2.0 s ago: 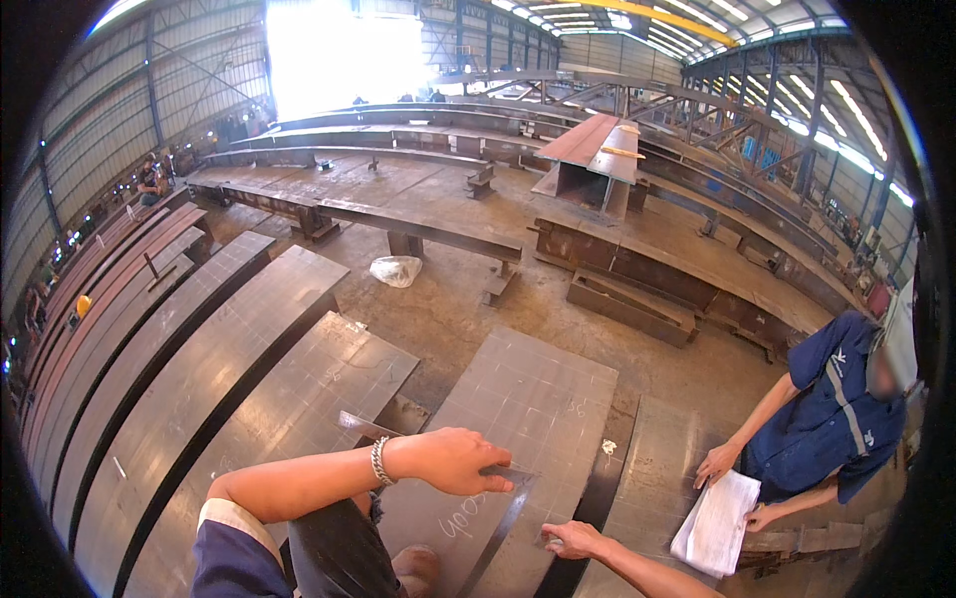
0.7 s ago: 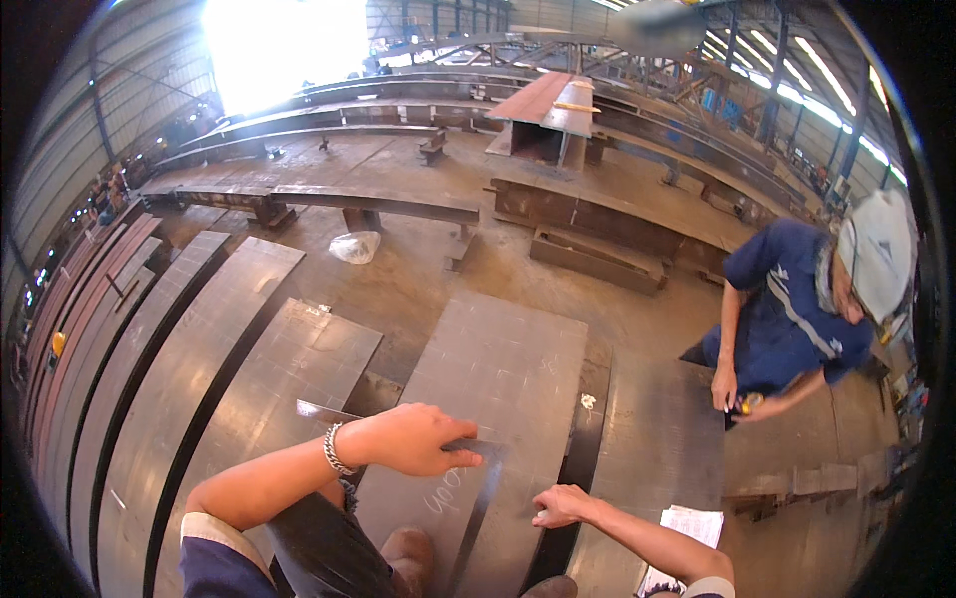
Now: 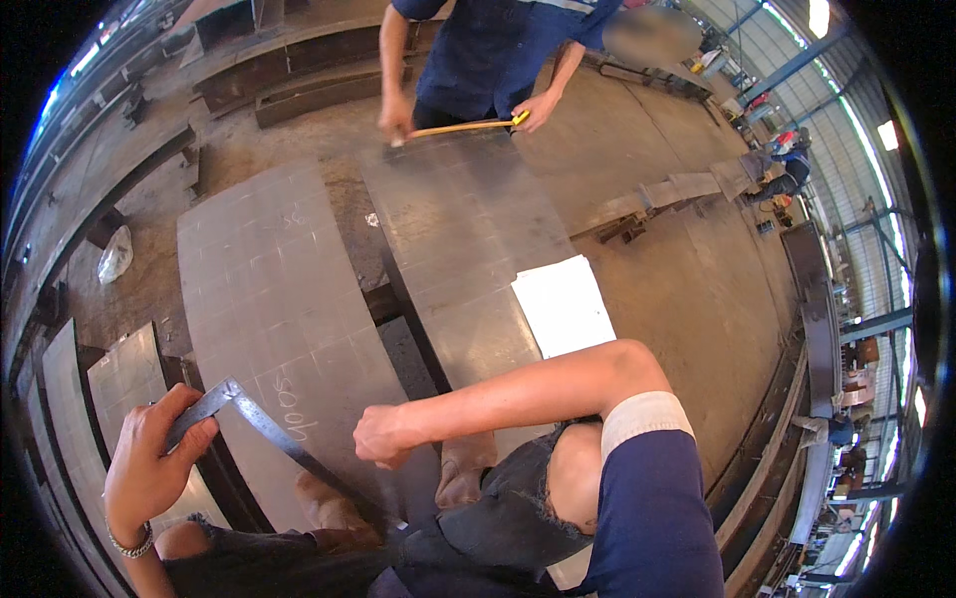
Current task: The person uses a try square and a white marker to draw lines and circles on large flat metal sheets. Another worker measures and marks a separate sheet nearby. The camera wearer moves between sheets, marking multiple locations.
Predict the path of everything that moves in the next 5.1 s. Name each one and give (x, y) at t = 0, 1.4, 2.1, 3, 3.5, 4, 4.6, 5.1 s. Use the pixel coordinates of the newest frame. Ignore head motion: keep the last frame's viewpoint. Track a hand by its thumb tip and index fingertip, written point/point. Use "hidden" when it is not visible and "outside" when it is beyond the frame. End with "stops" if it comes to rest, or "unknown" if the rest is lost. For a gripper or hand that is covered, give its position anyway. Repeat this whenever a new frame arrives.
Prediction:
steel try square: (272, 431) (275, 426) (275, 426) (279, 404) (279, 398) (292, 397) stops
left hand: (213, 427)/(198, 421) (225, 416)/(209, 400) (229, 408)/(217, 390) (226, 404)/(212, 385) (228, 403)/(215, 382) (240, 407)/(230, 386) stops
right hand: (385, 459)/(386, 450) (367, 440)/(366, 431) (358, 473)/(354, 459) (329, 454)/(328, 440) (345, 459)/(341, 449) (347, 459)/(348, 444) (325, 447)/(326, 432) (351, 461)/(349, 445)

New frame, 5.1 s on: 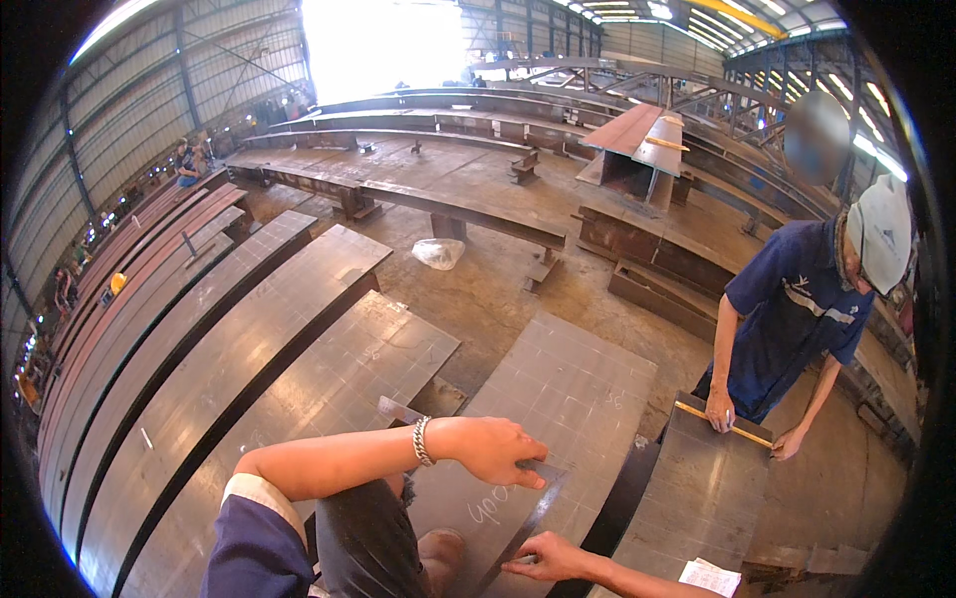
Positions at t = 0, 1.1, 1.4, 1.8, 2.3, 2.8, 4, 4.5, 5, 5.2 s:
steel try square: (542, 508) (530, 510) (537, 508) (538, 500) (534, 500) (531, 505) (528, 512) (550, 490) (546, 491) (541, 500)
small white chalk stick: hidden hidden (540, 532) (572, 470) (560, 480) (549, 484) (540, 480) (511, 529) (500, 522) (490, 540)
left hand: (543, 487)/(533, 465) (531, 487)/(519, 463) (534, 487)/(523, 464) (529, 484)/(513, 464) (528, 477)/(513, 462) (526, 465)/(523, 463) (519, 471)/(517, 466) (518, 472)/(519, 468) (531, 479)/(516, 465) (524, 484)/(515, 470)
right hand: (505, 570)/(510, 561) (510, 559)/(522, 550) (521, 544)/(524, 532) (568, 476)/(565, 470) (555, 487)/(568, 475) (546, 486)/(558, 478) (537, 483)/(551, 482) (518, 522)/(529, 518) (506, 527)/(514, 522) (493, 547)/(506, 541)

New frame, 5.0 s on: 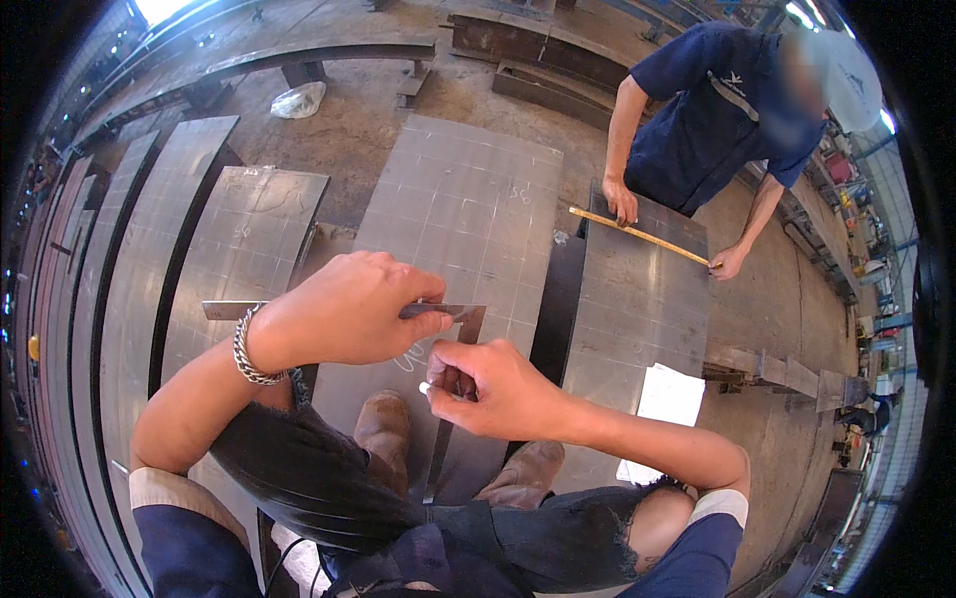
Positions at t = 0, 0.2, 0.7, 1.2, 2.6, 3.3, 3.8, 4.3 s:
steel try square: (468, 335) (465, 347) (465, 353) (461, 348) (454, 348) (448, 352) stops
small white chalk stick: (426, 389) (424, 414) (425, 435) hidden hidden hidden hidden hidden
left hand: (441, 324)/(417, 309) (435, 333)/(419, 315) (450, 310)/(414, 319) (442, 323)/(404, 311) (433, 324)/(398, 311) (425, 322)/(395, 306) stops
right hand: (436, 394)/(442, 383) (431, 421)/(444, 409) (428, 440)/(441, 429) (429, 436)/(424, 428) (429, 441)/(426, 432) (422, 441)/(432, 430) (436, 402)/(464, 393) (426, 395)/(444, 384)

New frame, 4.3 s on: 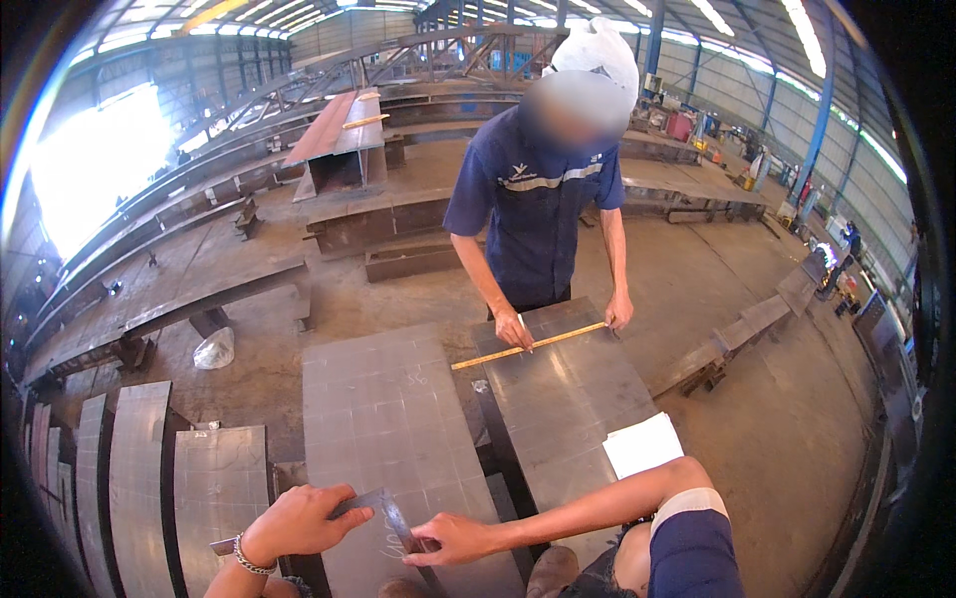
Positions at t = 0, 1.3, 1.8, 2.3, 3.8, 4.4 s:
left hand: (367, 515)/(344, 514) (367, 518)/(343, 515) (360, 515)/(341, 517) (349, 507)/(343, 519) (341, 500)/(333, 516) (339, 501)/(336, 516)
right hand: (409, 565)/(423, 552) (429, 578)/(429, 567) (432, 582)/(432, 570) (429, 583)/(427, 574) (446, 581)/(445, 571) (446, 581)/(446, 570)

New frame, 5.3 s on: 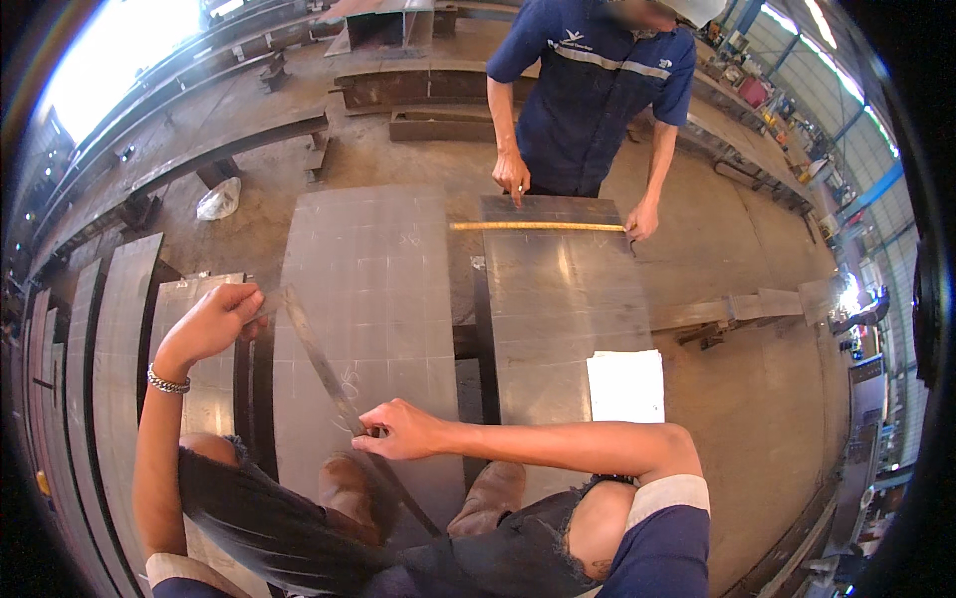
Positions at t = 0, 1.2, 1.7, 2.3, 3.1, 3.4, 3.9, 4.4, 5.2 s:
steel try square: (315, 351) (325, 371) (325, 366) (338, 371) (291, 378) (310, 413) (304, 422) (305, 424) (207, 388)
small white chalk stick: hidden hidden hidden hidden (434, 364) hidden hidden hidden (243, 291)
left hand: (261, 298)/(254, 322) (268, 320)/(262, 345) (268, 319)/(264, 342) (275, 317)/(267, 341) (219, 340)/(218, 362) (254, 380)/(256, 399) (255, 396)/(255, 415) (255, 397)/(255, 417) (150, 413)/(172, 424)
right hand: (357, 445)/(371, 438) (370, 450)/(373, 444) (371, 446)/(376, 440) (375, 444)/(380, 437) (424, 371)/(434, 367) (447, 272)/(454, 272) (426, 225)/(434, 224) (333, 294)/(336, 292) (260, 279)/(251, 277)

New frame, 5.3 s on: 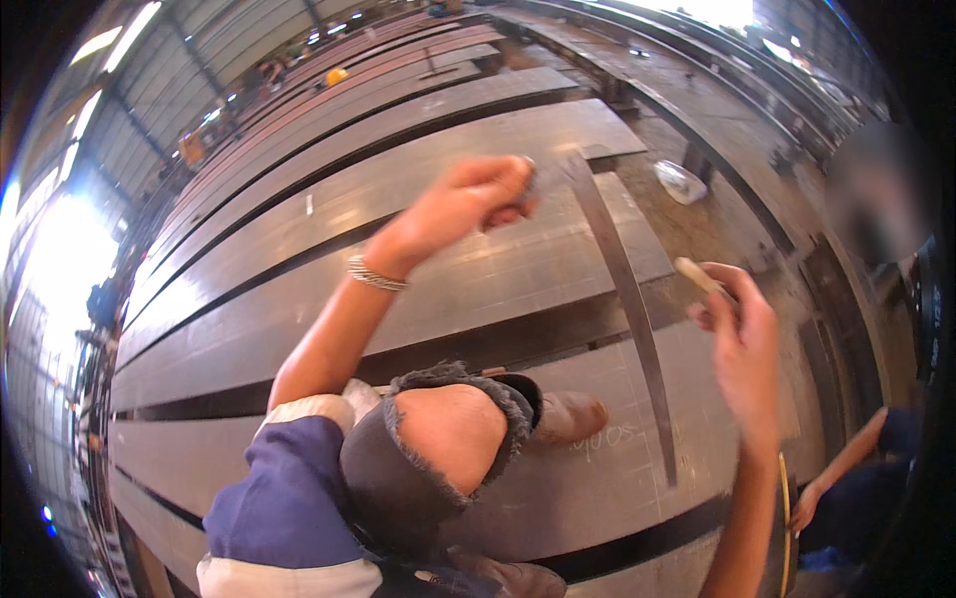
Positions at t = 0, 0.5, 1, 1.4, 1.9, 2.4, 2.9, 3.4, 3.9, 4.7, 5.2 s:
steel try square: (605, 232) (728, 309) (832, 283) (815, 289) (728, 518) (579, 554) hidden hidden hidden hidden hidden
small white chalk stick: (698, 277) (754, 406) hidden hidden hidden hidden hidden hidden hidden hidden hidden
white marker pen: (309, 205) (309, 205) (309, 205) (309, 205) (309, 205) (309, 205) (309, 205) (309, 205) (309, 205) (438, 196) (438, 178)
left hand: (533, 173)/(530, 209) (659, 228)/(653, 228) (368, 210)/(365, 212) (324, 235)/(308, 239) (317, 229)/(303, 231) (318, 235)/(313, 239) (312, 231)/(300, 234) (306, 247)/(296, 251) (315, 218)/(306, 226) (389, 155)/(389, 158) (408, 110)/(403, 121)
right hand: (712, 297)/(705, 282) (759, 429)/(751, 429) (847, 381)/(837, 387) (826, 353)/(822, 359) (670, 563)/(662, 564) outside (487, 391)/(485, 398) (540, 282)/(544, 290) (566, 278)/(574, 285) (413, 116)/(420, 130) (427, 89)/(424, 100)

